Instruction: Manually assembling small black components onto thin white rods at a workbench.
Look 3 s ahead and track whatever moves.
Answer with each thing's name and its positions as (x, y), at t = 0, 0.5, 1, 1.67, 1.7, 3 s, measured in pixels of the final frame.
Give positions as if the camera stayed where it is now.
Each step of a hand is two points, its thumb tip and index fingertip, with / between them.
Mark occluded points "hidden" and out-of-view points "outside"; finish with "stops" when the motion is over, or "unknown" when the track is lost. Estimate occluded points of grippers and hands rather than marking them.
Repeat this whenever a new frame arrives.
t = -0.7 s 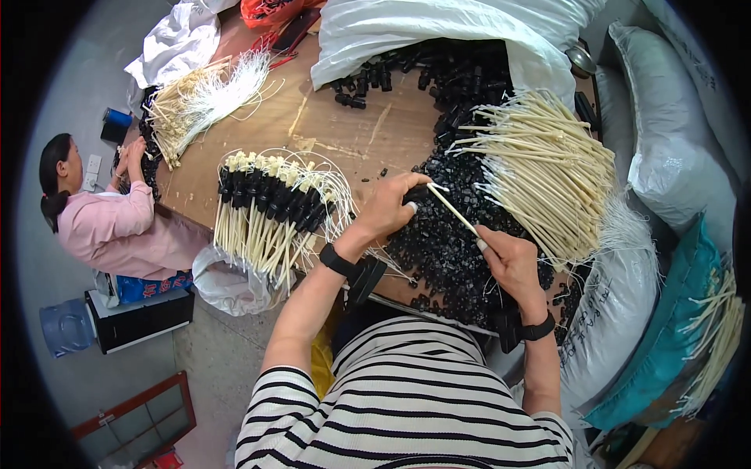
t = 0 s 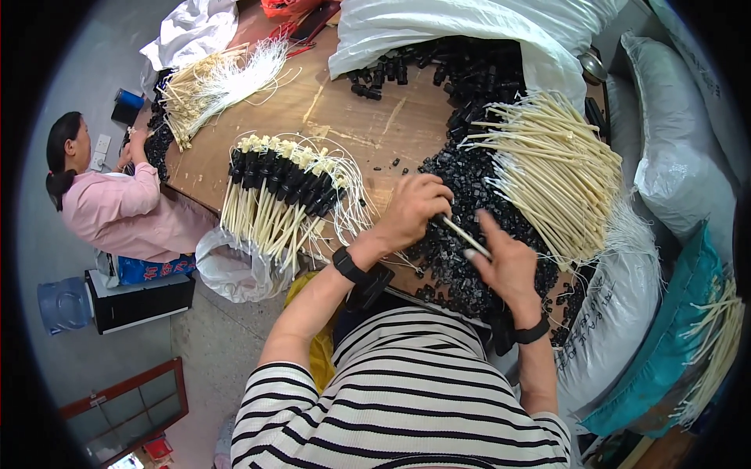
cream rod with white string: (466, 237) (414, 179) (449, 199) (446, 230) (447, 233) (438, 232)
black plastic sleeve: (438, 216) (400, 189) (433, 210) hidden hidden (459, 234)
left hand: (433, 210)/(446, 210) (397, 200)/(399, 194) (438, 222)/(443, 210) (431, 232)/(450, 216) (433, 233)/(453, 217) (432, 200)/(436, 193)
right hand: (476, 247)/(480, 212) (562, 227)/(549, 234) (446, 245)/(452, 232) (453, 236)/(451, 227) (451, 239)/(449, 229) (471, 223)/(469, 228)

